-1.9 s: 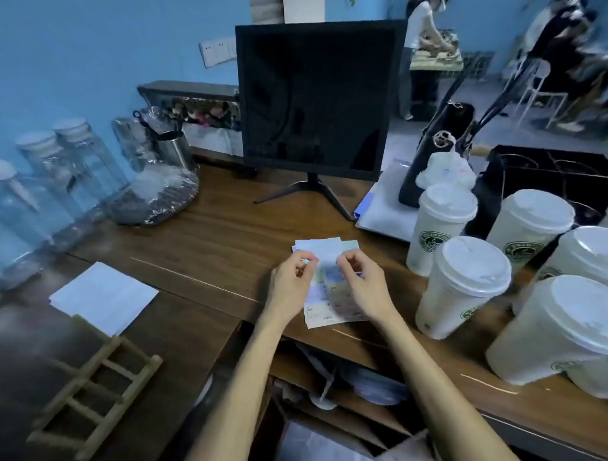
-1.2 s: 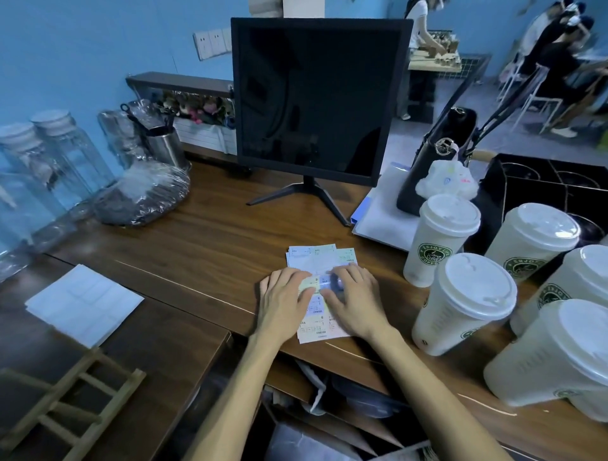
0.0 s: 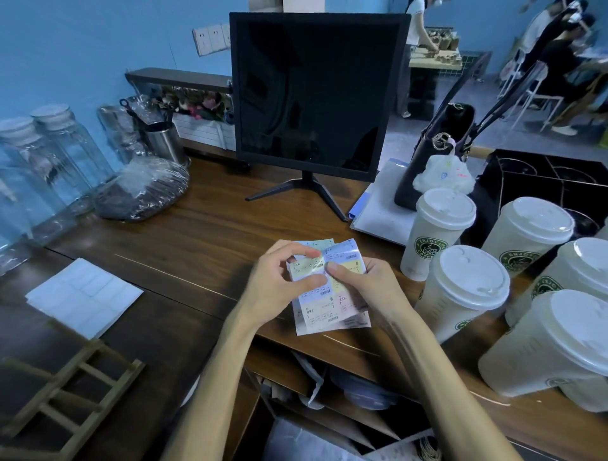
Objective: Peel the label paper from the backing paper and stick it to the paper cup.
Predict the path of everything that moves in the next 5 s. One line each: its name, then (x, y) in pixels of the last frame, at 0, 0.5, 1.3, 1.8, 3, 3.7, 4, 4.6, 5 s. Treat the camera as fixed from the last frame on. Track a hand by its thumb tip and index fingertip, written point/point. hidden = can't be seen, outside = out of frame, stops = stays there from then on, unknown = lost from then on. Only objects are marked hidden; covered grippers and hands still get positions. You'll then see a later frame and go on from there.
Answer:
sheet of colored labels on backing paper: (328, 285) (319, 293) (319, 277) (327, 293) (338, 299) (341, 294) (340, 295) (331, 287) (325, 288)
pale green label sticker: (306, 268) hidden hidden hidden hidden hidden hidden (306, 242) (321, 249)
blue label sticker: (341, 252) (341, 263) (335, 248) hidden hidden (358, 261) (357, 264) (343, 261) (337, 275)
left hand: (326, 273)/(318, 253) (315, 268)/(311, 256) (305, 261)/(302, 254) (316, 268)/(319, 258) (332, 266)/(333, 267) (326, 248)/(329, 256) (323, 241)/(326, 246) (315, 229)/(315, 232) (317, 231)/(317, 235)
right hand: (326, 267)/(323, 263) (324, 272)/(331, 259) (331, 253)/(325, 255) (323, 274)/(317, 272) (334, 279)/(328, 276) (337, 285)/(331, 276) (336, 289)/(334, 278) (327, 277)/(327, 271) (322, 297)/(346, 266)

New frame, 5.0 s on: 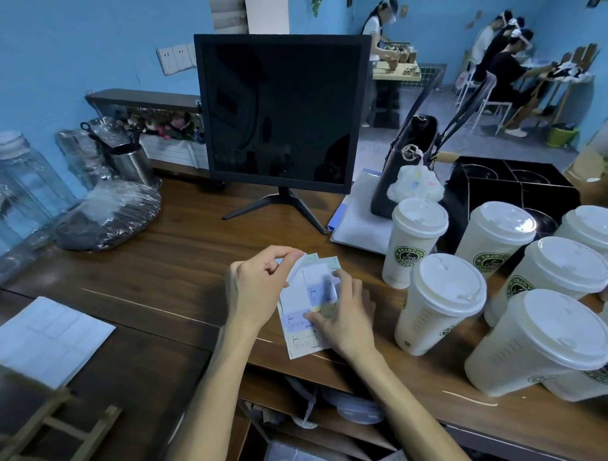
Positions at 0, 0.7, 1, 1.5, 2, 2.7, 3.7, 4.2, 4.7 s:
sheet of colored labels on backing paper: (310, 306) (332, 320) stops
pale green label sticker: (304, 267) (332, 276) (346, 267) (372, 239) (416, 252) (410, 232) (507, 246) (529, 252) (520, 252)
white lidded paper coffee cup: (437, 303) (437, 303) (437, 303) (437, 303) (437, 303) (462, 251) (490, 238) (507, 242) (509, 235)
left hand: (297, 250)/(298, 253) (321, 273)/(312, 270) (334, 267)/(328, 266) (358, 235)/(349, 232) (399, 246)/(393, 244) (390, 229)/(383, 227) (484, 235)/(475, 227) (509, 243)/(489, 235) (508, 242)/(488, 236)
right hand: (308, 314)/(329, 280) (330, 275)/(318, 274) (345, 265)/(337, 255) (401, 236)/(406, 224) (436, 290)/(469, 233) (475, 236)/(498, 174) (526, 164)/(521, 135) (508, 183)/(539, 142) (531, 165)/(540, 135)

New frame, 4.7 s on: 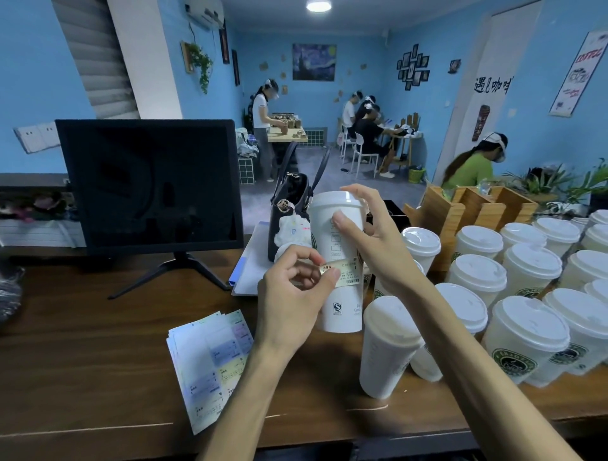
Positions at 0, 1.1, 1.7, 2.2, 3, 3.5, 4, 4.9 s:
sheet of colored labels on backing paper: (215, 369) (215, 369) (215, 369) (215, 369) (215, 369) (215, 369) (201, 379) (164, 371)
pale green label sticker: (340, 274) (323, 262) (318, 270) hidden hidden (301, 345) stops
white lidded paper coffee cup: (338, 262) (329, 249) (318, 254) (293, 273) (302, 318) stops
left hand: (337, 268)/(322, 266) (302, 232)/(305, 204) (301, 248)/(281, 217) (282, 289)/(271, 261) (290, 341)/(281, 303) (232, 347)/(229, 322) (214, 359)/(210, 340) (203, 336)/(204, 316)
right hand: (334, 211)/(338, 190) (324, 234)/(352, 178) (304, 237)/(334, 181) (277, 278)/(316, 226) (287, 335)/(328, 289) (268, 383)/(273, 369) (222, 351)/(222, 335) (206, 320)/(219, 350)

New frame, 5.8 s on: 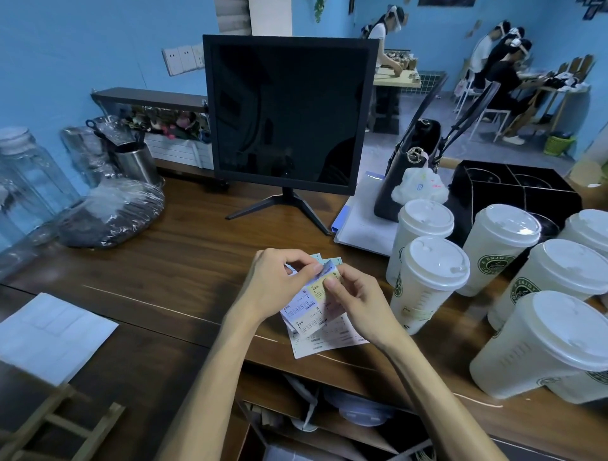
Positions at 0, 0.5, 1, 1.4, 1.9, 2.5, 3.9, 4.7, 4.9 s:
sheet of colored labels on backing paper: (312, 300) (311, 305) (311, 306) (313, 308) (316, 312) (316, 309) (326, 305) (325, 310) (323, 311)
left hand: (320, 263)/(321, 266) (326, 260)/(328, 267) (324, 261)/(327, 268) (326, 269)/(330, 269) (329, 273)/(329, 276) (330, 264)/(331, 266) (327, 267)/(328, 272) (315, 251)/(316, 257) (313, 248)/(313, 256)
right hand: (326, 275)/(318, 281) (328, 278)/(316, 282) (327, 280)/(315, 279) (330, 280)/(320, 284) (327, 279)/(323, 289) (333, 278)/(324, 285) (327, 283)/(323, 285) (327, 300)/(322, 294) (327, 302)/(324, 301)

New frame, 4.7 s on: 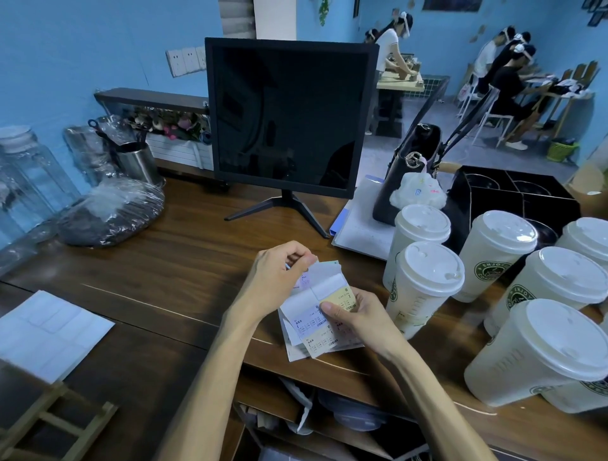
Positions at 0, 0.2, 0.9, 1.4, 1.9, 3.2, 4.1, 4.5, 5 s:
sheet of colored labels on backing paper: (319, 314) (318, 314) (314, 324) (329, 336) stops
blue label sticker: (318, 270) (318, 268) (316, 247) (319, 256) (352, 230) (373, 222) (368, 180) (415, 213) (420, 237)
white lidded paper coffee cup: (413, 240) (413, 240) (413, 240) (413, 240) (413, 240) (407, 243) (423, 161) (423, 192) (429, 216)
left hand: (311, 254)/(312, 260) (309, 252)/(309, 259) (301, 247)/(302, 252) (312, 262)/(308, 255) (346, 222)/(347, 225) (362, 216)/(362, 214) (355, 177)/(357, 173) (403, 204)/(397, 184) (420, 225)/(403, 228)
right hand: (322, 304)/(317, 297) (322, 305)/(320, 305) (317, 305)/(333, 281) (329, 249)/(327, 257) (366, 221)/(363, 226) (386, 232)/(409, 198) (410, 113)/(430, 82) (409, 122)/(432, 132) (409, 144)/(436, 156)

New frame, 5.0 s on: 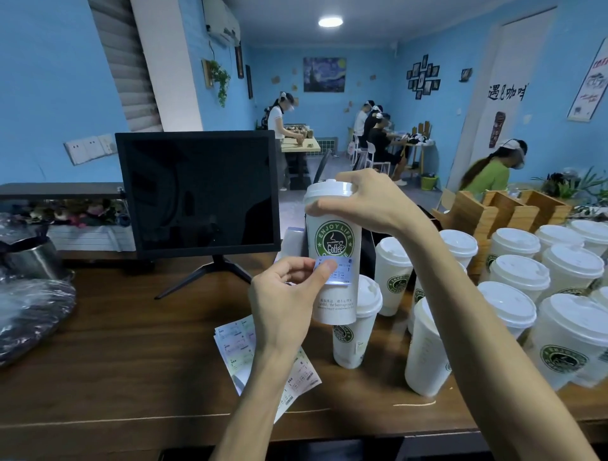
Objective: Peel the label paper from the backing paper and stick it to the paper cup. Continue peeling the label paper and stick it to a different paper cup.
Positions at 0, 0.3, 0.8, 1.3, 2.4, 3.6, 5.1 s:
sheet of colored labels on backing paper: (293, 383) (293, 383) (293, 383) (293, 383) (293, 383) (293, 383) (290, 297)
blue label sticker: (333, 270) (334, 270) (325, 269) (329, 269) (314, 262) (324, 291) hidden
white lidded paper coffee cup: (333, 253) (334, 253) (323, 253) (330, 254) (320, 248) (325, 271) hidden
left hand: (331, 260)/(320, 266) (333, 261)/(294, 248) (309, 245)/(298, 217) (311, 255)/(301, 228) (348, 267)/(297, 214) (329, 281)/(308, 230) (290, 274)/(286, 245)
right hand: (308, 205)/(330, 209) (308, 204)/(327, 207) (301, 202)/(319, 207) (307, 201)/(322, 208) (302, 216)/(313, 173) (311, 248)/(314, 243) (293, 256)/(283, 236)

